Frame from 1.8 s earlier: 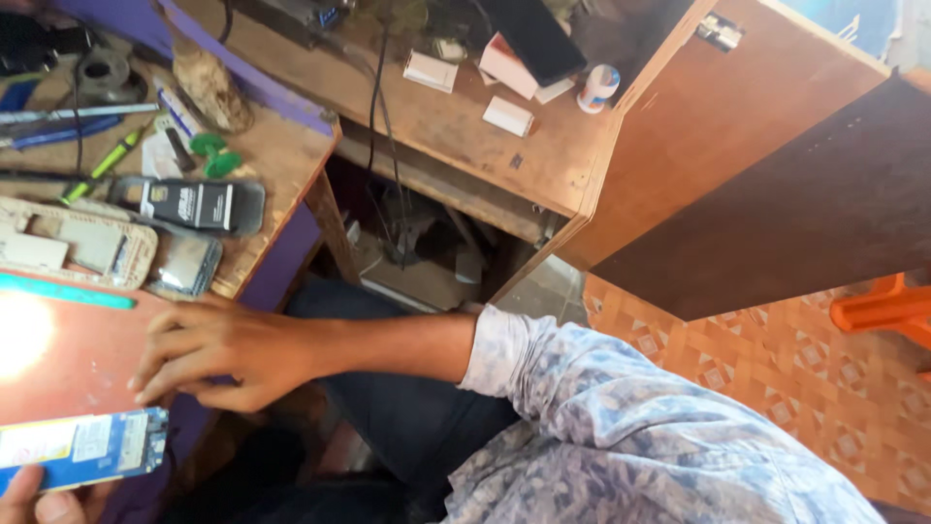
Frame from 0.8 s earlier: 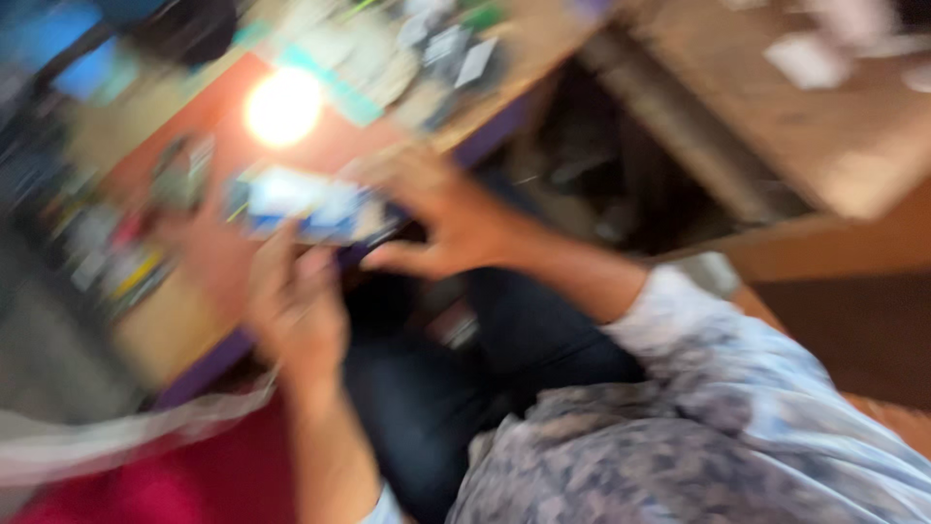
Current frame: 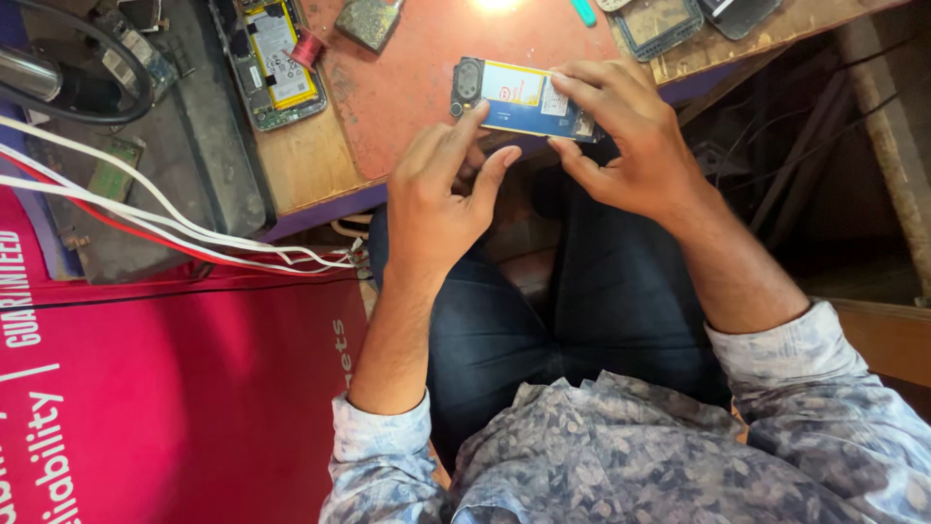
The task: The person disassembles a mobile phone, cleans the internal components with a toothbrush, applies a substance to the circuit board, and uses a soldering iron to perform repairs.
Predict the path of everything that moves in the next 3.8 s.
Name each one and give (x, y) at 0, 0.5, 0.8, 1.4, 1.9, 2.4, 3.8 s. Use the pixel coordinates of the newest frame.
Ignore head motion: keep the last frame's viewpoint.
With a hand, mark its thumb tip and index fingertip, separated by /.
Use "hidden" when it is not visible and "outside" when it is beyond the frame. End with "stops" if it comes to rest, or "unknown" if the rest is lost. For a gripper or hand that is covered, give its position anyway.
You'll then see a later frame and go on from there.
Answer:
blue phone circuit board: (524, 100) (532, 109) (483, 88) (472, 87) (466, 89) (465, 84) (474, 95)
flux syringe with green plunger: hidden hidden hidden hidden hidden outside (612, 108)
left hand: (510, 153)/(488, 102) (519, 144)/(523, 79) (485, 123)/(465, 80) (486, 123)/(461, 82) (479, 121)/(459, 84) (480, 115)/(466, 86) (479, 125)/(463, 97)
right hand: (555, 142)/(557, 75) (554, 151)/(549, 83) (615, 100)/(636, 29) outside outside (699, 46)/(687, 39) (701, 129)/(625, 145)

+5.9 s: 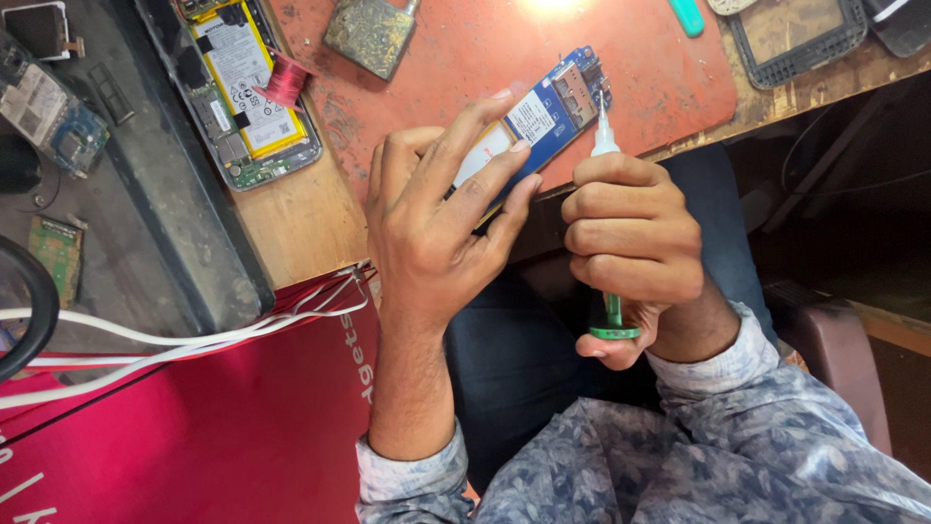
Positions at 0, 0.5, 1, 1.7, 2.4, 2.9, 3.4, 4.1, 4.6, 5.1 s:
blue phone circuit board: hidden (530, 132) (529, 131) (533, 131) (565, 173) (607, 338) (582, 371) (553, 309) (561, 311) (540, 413)
flux syringe with green plunger: (608, 221) (606, 222) (606, 220) (606, 220) outside outside outside stops
small red wire spool: (287, 82) (287, 82) (287, 82) (287, 82) (287, 82) (287, 82) (287, 82) (287, 82) (287, 82) (257, 79)
right hand: (579, 339)/(585, 264) (575, 336)/(582, 262) (570, 335)/(581, 263) (565, 335)/(578, 262) (781, 326)/(806, 172) unknown

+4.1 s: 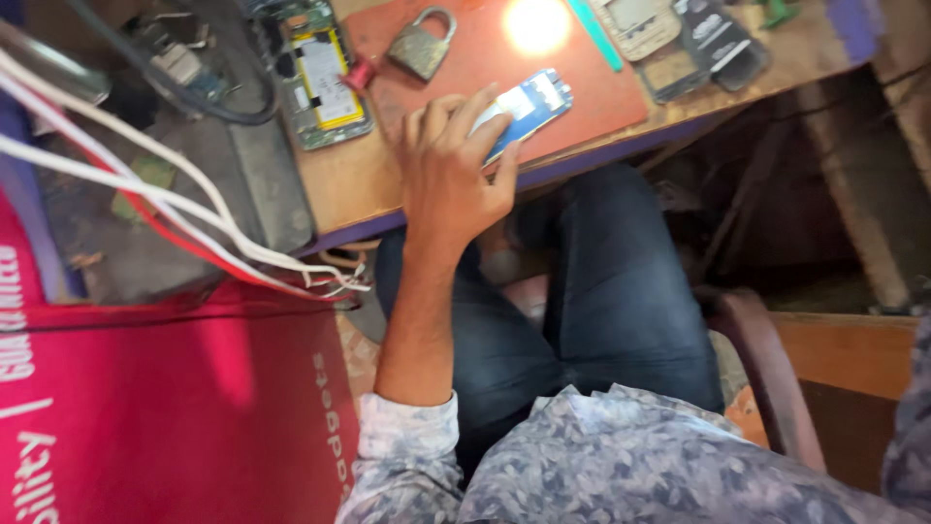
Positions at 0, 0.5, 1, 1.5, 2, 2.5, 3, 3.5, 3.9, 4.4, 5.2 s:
blue phone circuit board: (511, 118) (515, 122) (502, 137) stops
small red wire spool: (359, 74) (359, 74) (355, 79) (351, 83) (574, 254) (580, 258) (569, 262) (562, 293) (555, 298) (546, 292) (542, 294)
black soldering iron: hidden hidden hidden (853, 248) (749, 283) (738, 290) (726, 308) (706, 305) (682, 293) (669, 292) (663, 289)
left hand: (512, 147)/(506, 117) (518, 151)/(513, 120) (427, 111)/(417, 84) (368, 95)/(342, 56) (571, 271)/(557, 221) (583, 280)/(568, 228) (573, 281)/(546, 235) (583, 302)/(567, 234) (577, 282)/(590, 261) (590, 273)/(574, 276) (593, 275)/(580, 265)
right hand: (705, 297)/(703, 273) (694, 314)/(688, 299) (709, 268)/(710, 253) (863, 163)/(848, 149) (685, 270)/(721, 235) (659, 302)/(713, 265) (623, 312)/(700, 296) (632, 270)/(682, 289) (616, 254)/(656, 265) (603, 250)/(641, 260) (606, 244)/(637, 257)

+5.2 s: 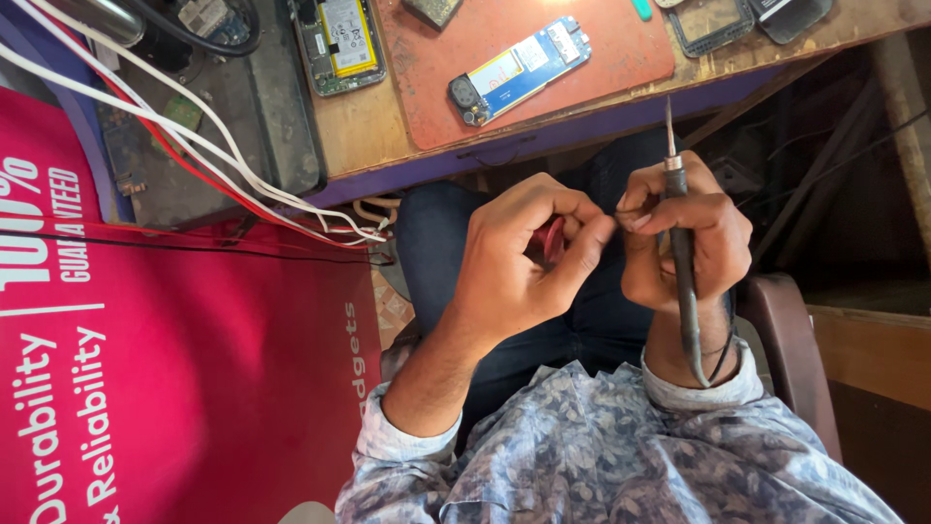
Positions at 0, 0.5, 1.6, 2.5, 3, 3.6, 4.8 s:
blue phone circuit board: (519, 68) (519, 68) (519, 68) (519, 68) (530, 62) (521, 90) (521, 90)
small red wire spool: (548, 239) (546, 244) (556, 244) (517, 152) hidden hidden hidden
black soldering iron: (681, 245) (700, 242) (677, 246) (718, 159) (621, 104) (639, 115) (636, 141)
left hand: (605, 223)/(592, 212) (599, 232)/(587, 226) (608, 229)/(605, 209) (550, 130)/(535, 132) (548, 75)/(533, 66) (555, 69)/(546, 61) (552, 66)/(545, 57)
right hand: (625, 194)/(655, 208) (631, 205)/(677, 210) (613, 214)/(649, 217) (672, 121)/(680, 107) (586, 58)/(580, 44) (612, 75)/(623, 57) (589, 94)/(589, 79)

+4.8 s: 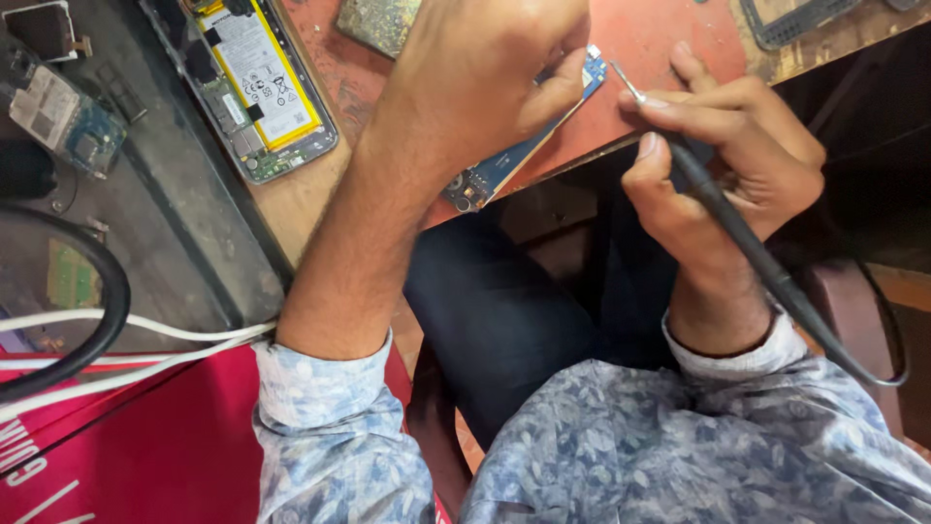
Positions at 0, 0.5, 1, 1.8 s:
black soldering iron: (735, 226) (711, 219) (699, 217) (694, 224)
left hand: (576, 57)/(564, 44) (568, 57)/(553, 47) (572, 57)/(547, 49) (567, 65)/(543, 61)
right hand: (649, 126)/(651, 104) (640, 119)/(641, 106) (631, 125)/(629, 104) (629, 126)/(630, 115)

